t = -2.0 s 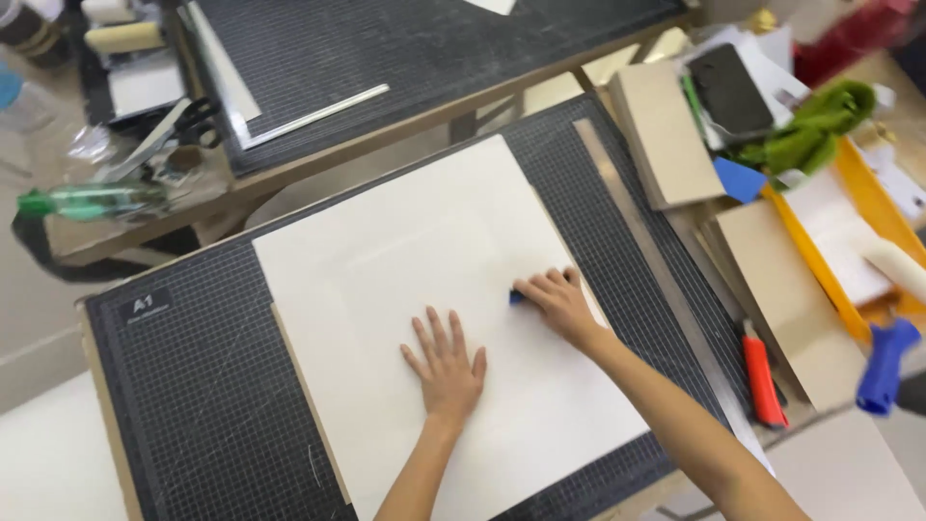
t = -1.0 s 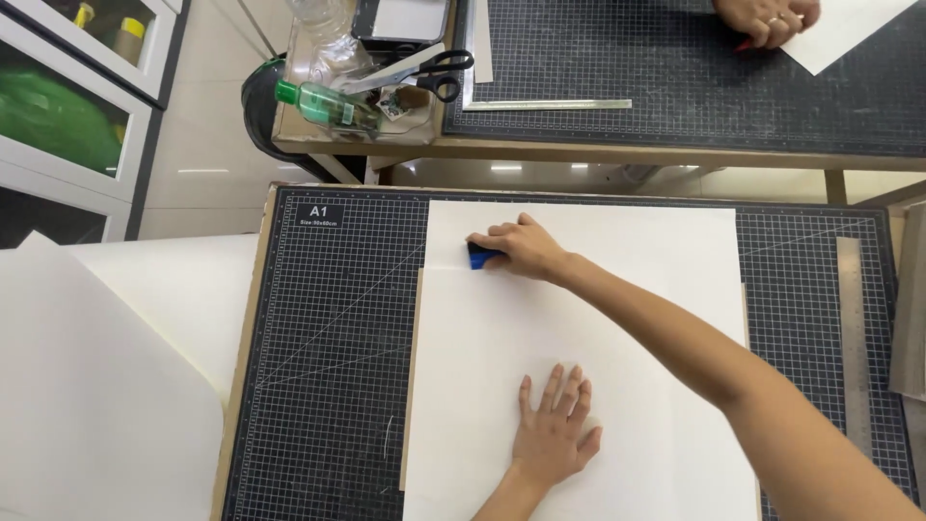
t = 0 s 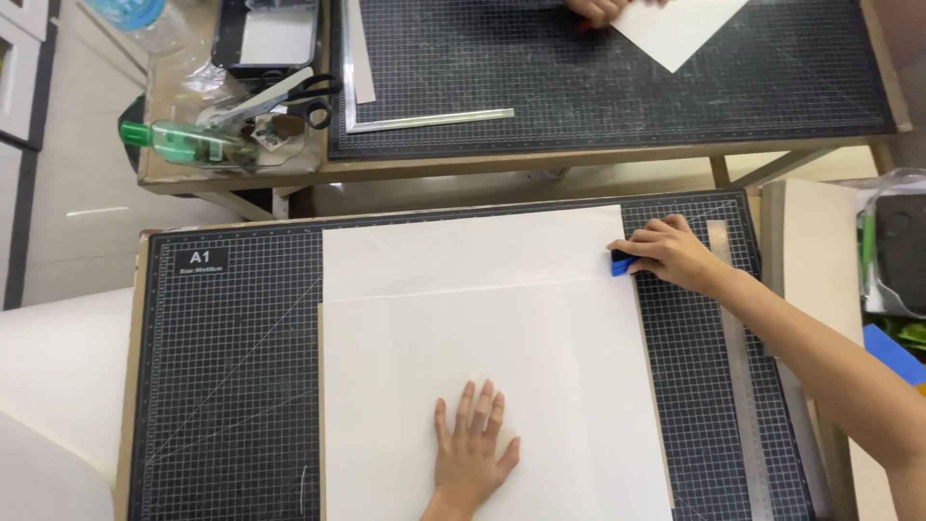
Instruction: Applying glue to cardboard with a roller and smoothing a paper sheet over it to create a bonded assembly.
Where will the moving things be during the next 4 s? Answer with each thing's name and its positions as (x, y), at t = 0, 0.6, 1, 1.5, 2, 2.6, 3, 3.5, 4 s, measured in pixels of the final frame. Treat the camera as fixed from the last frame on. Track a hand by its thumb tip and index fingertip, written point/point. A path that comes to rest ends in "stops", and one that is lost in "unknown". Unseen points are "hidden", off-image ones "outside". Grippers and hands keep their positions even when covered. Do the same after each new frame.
blue squeegee with black edge: (622, 262) (573, 271) (556, 267) (609, 271) (552, 286) (387, 290) (424, 284) (364, 290) (363, 288)
left hand: (518, 438)/(501, 395) (516, 437)/(501, 397) (517, 436)/(501, 395) (516, 434)/(500, 393) (488, 443)/(498, 438) (402, 496)/(385, 449) stops
right hand: (630, 268)/(610, 246) (577, 282)/(581, 251) (563, 280)/(565, 247) (607, 280)/(630, 251) (551, 296)/(568, 270) (386, 300)/(396, 267) (420, 293)/(439, 261) (366, 297)/(376, 270) (361, 296)/(375, 263)

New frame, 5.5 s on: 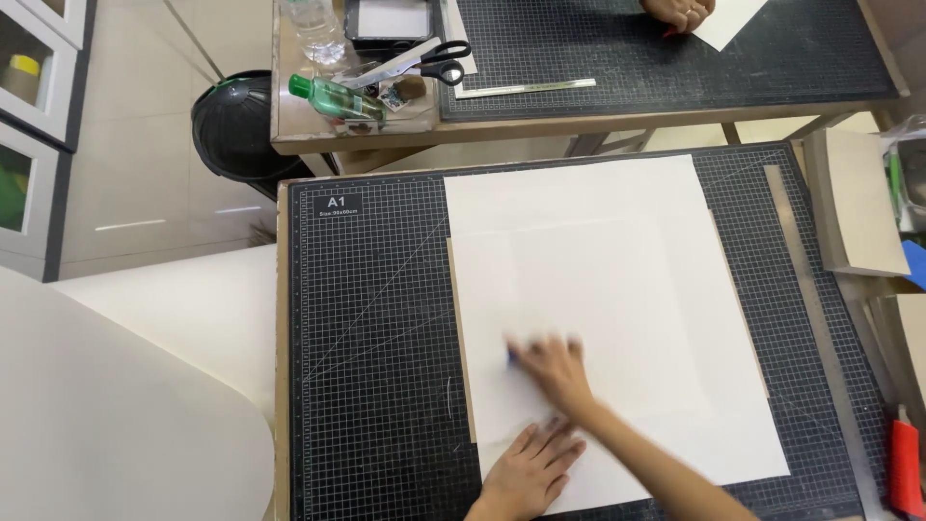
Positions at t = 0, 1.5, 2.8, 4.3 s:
blue squeegee with black edge: (515, 355) (532, 380) (630, 249) (674, 270)
left hand: (568, 478)/(583, 441) (569, 474)/(579, 440) (562, 468)/(577, 442) (655, 385)/(647, 340)
right hand: (545, 360)/(512, 339) (557, 388)/(526, 364) (649, 261)/(633, 229) (699, 270)/(677, 251)

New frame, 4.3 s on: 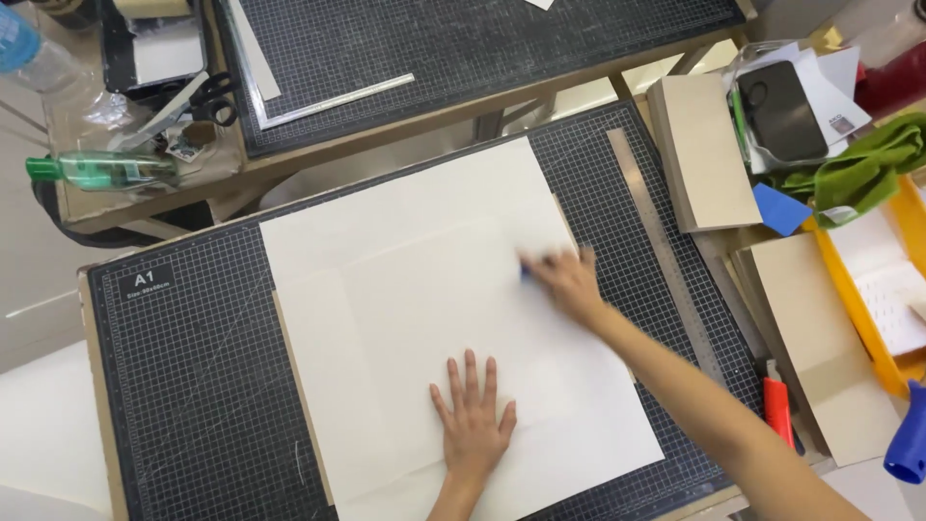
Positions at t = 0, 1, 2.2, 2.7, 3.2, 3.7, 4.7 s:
blue squeegee with black edge: (527, 269) (553, 331) (552, 380) (537, 411) (551, 389) (603, 406) (633, 394)
left hand: (513, 401)/(492, 359) (511, 403)/(491, 359) (381, 382)/(385, 344) (376, 384)/(388, 344) (385, 391)/(385, 350) (387, 393)/(386, 350) (391, 398)/(389, 356)
right hand: (554, 263)/(522, 251) (577, 323)/(549, 316) (549, 390)/(567, 369) (529, 421)/(556, 403) (553, 401)/(565, 377) (599, 400)/(641, 406) (633, 392)/(655, 375)

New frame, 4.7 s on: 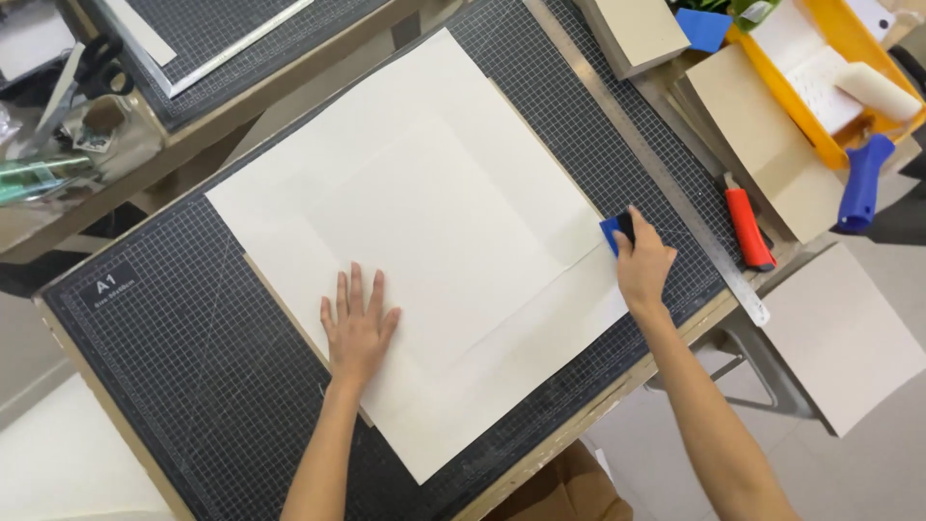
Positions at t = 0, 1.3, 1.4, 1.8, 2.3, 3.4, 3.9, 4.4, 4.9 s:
blue squeegee with black edge: (616, 232) (616, 234) (617, 234) (599, 253) (549, 291) (441, 420) (409, 409) (474, 358) (559, 295)
left hand: (398, 308)/(383, 274) (518, 287)/(496, 228) (518, 285)/(495, 228) (513, 286)/(493, 226) (511, 293)/(493, 228) (445, 327)/(419, 261) (428, 334)/(379, 277) stops
right hand: (616, 229)/(632, 208) (605, 235)/(633, 218) (607, 233)/(641, 221) (594, 248)/(630, 245) (549, 281)/(582, 284) (445, 434)/(430, 418) (402, 437)/(386, 431) (475, 378)/(454, 374) (563, 310)/(540, 309)

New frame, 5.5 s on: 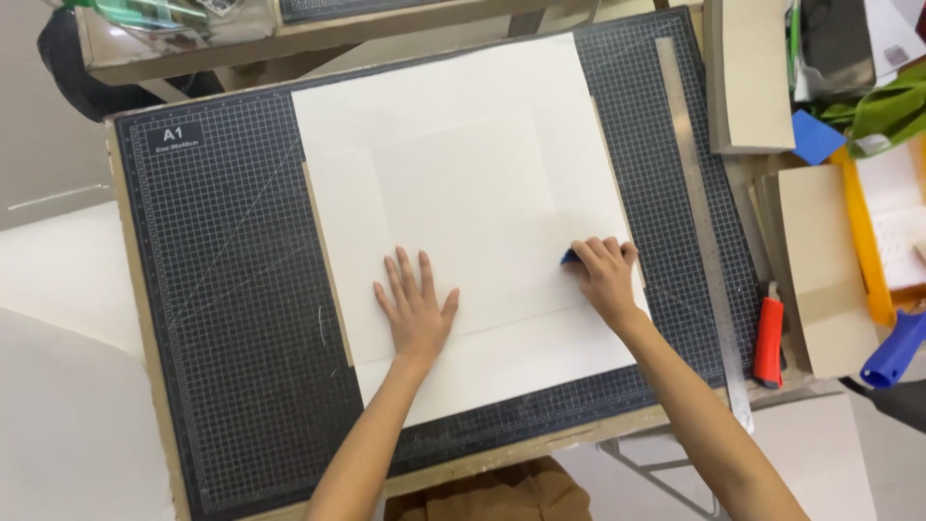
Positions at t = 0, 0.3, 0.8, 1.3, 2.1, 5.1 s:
blue squeegee with black edge: (573, 258) (544, 119) (552, 265) (461, 220) (300, 140) (406, 162)
left hand: (456, 293)/(424, 255) (457, 296)/(426, 256) (458, 290)/(420, 250) (407, 304)/(376, 272) (388, 377)/(367, 361) (422, 365)/(414, 336)
right hand: (573, 261)/(572, 249) (536, 129)/(546, 110) (556, 268)/(553, 253) (448, 316)/(429, 312) (304, 163)/(298, 138) (410, 169)/(404, 165)

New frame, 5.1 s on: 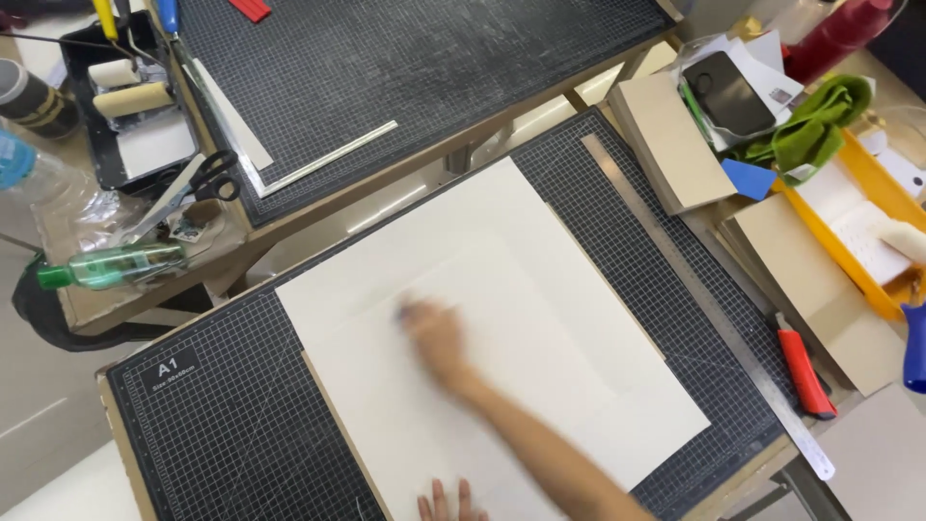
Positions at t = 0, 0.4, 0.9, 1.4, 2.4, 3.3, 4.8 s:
blue squeegee with black edge: (404, 311) (396, 395) (520, 413) (666, 339) (434, 438) (462, 469) (453, 449)
white paper sheet bonded to cardboard: (480, 355) (480, 355) (480, 355) (480, 355) (464, 374) (453, 387) (440, 366)
left hand: (483, 512)/(465, 482) outside/(437, 500) outside outside (414, 488)/(370, 463) (422, 502)/(386, 475) (413, 501)/(392, 475)
right hand: (411, 317)/(403, 313) (412, 407)/(403, 377) (528, 429)/(534, 399) (662, 340)/(694, 328) (437, 450)/(438, 418) (477, 471)/(456, 464) (451, 461)/(435, 462)

